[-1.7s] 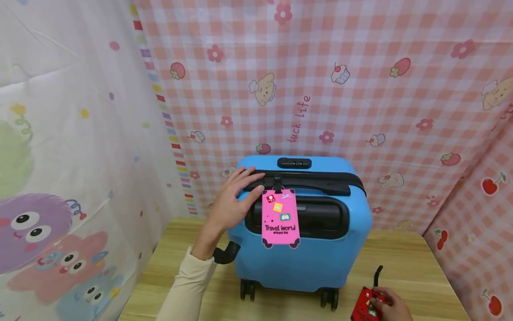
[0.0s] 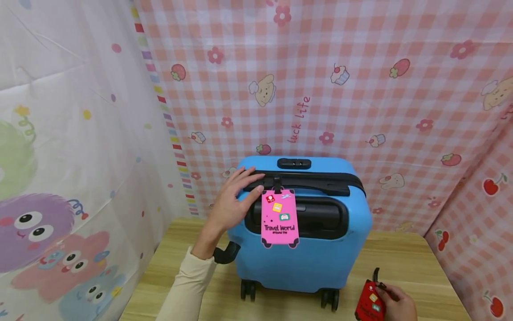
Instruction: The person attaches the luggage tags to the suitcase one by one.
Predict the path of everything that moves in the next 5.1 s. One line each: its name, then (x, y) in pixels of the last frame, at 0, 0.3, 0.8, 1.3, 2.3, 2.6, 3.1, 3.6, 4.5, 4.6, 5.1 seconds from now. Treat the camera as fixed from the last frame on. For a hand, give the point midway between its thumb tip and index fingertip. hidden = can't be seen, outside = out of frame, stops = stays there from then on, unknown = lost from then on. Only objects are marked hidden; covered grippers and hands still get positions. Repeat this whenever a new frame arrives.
red luggage tag: (372, 303) (372, 300) (375, 286) (380, 270) (392, 244) (389, 234) (368, 232) (352, 246) (330, 242) (326, 238) (321, 230)
right hand: (371, 282) (371, 278) (375, 263) (380, 245) (395, 218) (393, 206) (370, 204) (352, 217) (328, 213) (324, 209) (315, 201)

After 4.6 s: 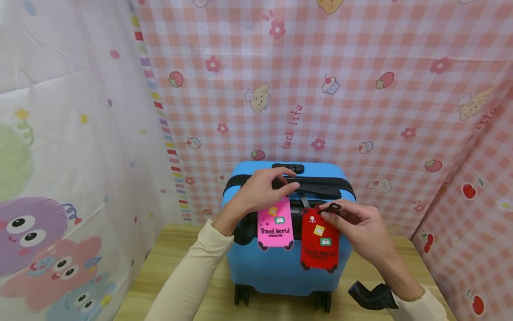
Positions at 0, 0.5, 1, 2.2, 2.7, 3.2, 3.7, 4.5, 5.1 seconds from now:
red luggage tag: (320, 239) (314, 231) (311, 230) (310, 227) (309, 221) stops
right hand: (317, 210) (308, 203) (306, 200) (305, 198) (302, 192) (304, 184) (308, 182) (304, 183) (303, 182)

